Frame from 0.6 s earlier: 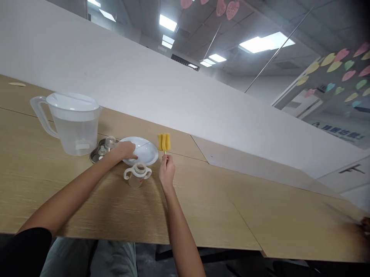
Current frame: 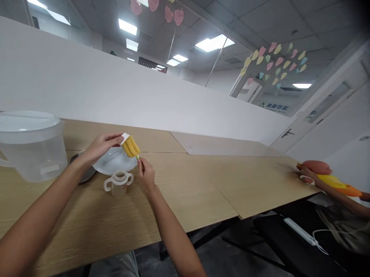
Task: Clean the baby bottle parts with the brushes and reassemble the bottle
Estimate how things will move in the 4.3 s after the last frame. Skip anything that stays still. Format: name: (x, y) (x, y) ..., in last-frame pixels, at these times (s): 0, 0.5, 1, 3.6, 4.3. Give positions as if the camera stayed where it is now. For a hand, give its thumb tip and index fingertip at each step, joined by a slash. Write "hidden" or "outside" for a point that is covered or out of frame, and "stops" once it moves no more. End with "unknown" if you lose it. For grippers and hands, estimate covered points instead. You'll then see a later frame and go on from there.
yellow sponge brush with green handle: (133, 150) (138, 158) (139, 158) (132, 149) (135, 148)
white bottle collar ring: (124, 139) (134, 149) (131, 150) hidden (73, 170)
left hand: (125, 138)/(125, 135) (135, 158)/(137, 140) (131, 158)/(134, 143) (92, 168)/(82, 166) (116, 161)/(113, 157)

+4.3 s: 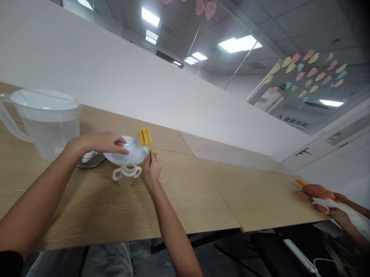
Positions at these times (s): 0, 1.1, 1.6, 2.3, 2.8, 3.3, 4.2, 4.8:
yellow sponge brush with green handle: (146, 142) (161, 140) (157, 142) (139, 148) (145, 158) (136, 148) (137, 139) (136, 141)
clear baby bottle with white handles: (127, 175) (150, 151) (147, 141) (127, 140) (137, 150) (129, 142) (120, 136) (116, 130)
left hand: (128, 151)/(124, 147) (153, 159)/(159, 143) (152, 147)/(151, 133) (125, 143)/(134, 136) (132, 153)/(140, 147) (131, 148)/(136, 137) (126, 137)/(127, 125) (122, 136)/(122, 122)
right hand: (150, 156)/(147, 149) (151, 152)/(151, 155) (156, 149)/(149, 150) (145, 157)/(143, 153) (144, 160)/(142, 156) (146, 157)/(143, 154) stops

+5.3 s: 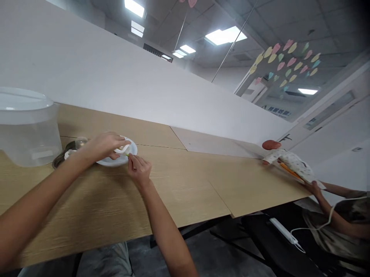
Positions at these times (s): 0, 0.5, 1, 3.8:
yellow sponge brush with green handle: (127, 152) (128, 143) (145, 145) (138, 163)
clear baby bottle with white handles: (97, 132) (96, 134) (122, 136) (110, 177)
right hand: (131, 158)/(127, 155) (140, 154)/(138, 152) (146, 160)/(146, 154) (141, 165)/(139, 162)

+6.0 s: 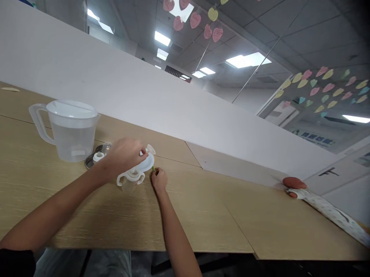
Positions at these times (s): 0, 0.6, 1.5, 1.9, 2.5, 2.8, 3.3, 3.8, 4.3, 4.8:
clear nipple with weighted straw: (149, 151) (149, 152) (133, 171) (133, 173) (134, 175) (134, 175) (135, 174) stops
left hand: (145, 154)/(140, 159) (144, 154)/(138, 161) (131, 168)/(127, 173) unknown

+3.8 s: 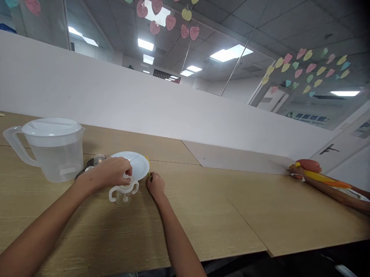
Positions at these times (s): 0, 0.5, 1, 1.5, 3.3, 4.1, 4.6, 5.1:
yellow sponge brush with green handle: (149, 173) (149, 173) (150, 173) (149, 173) hidden (144, 182) stops
left hand: (126, 178)/(128, 179) (124, 180)/(129, 182) (124, 180)/(131, 183) (125, 180)/(130, 181) (143, 176)/(148, 178) (141, 184)/(148, 188) (149, 172)/(151, 176) (150, 168)/(153, 165)
right hand: (150, 178)/(149, 177) (150, 178)/(149, 178) (149, 178)/(149, 178) (149, 178)/(149, 178) (144, 181)/(155, 167) (141, 182)/(151, 168) (141, 184)/(154, 172) (142, 175)/(153, 166)

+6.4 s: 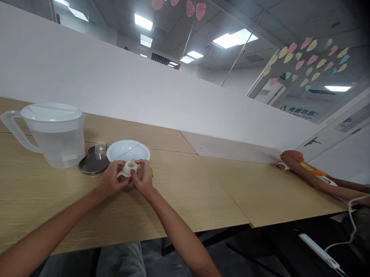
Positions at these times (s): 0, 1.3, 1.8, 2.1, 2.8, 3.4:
left hand: (129, 176)/(125, 165) (134, 176)/(131, 165) (132, 178)/(131, 164) (133, 177)/(128, 162) (131, 176)/(130, 160) (132, 178)/(130, 158)
right hand: (132, 170)/(134, 163) (134, 175)/(134, 171) (131, 182)/(128, 175) (137, 174)/(136, 169) (132, 170)/(140, 160) (128, 171)/(140, 159)

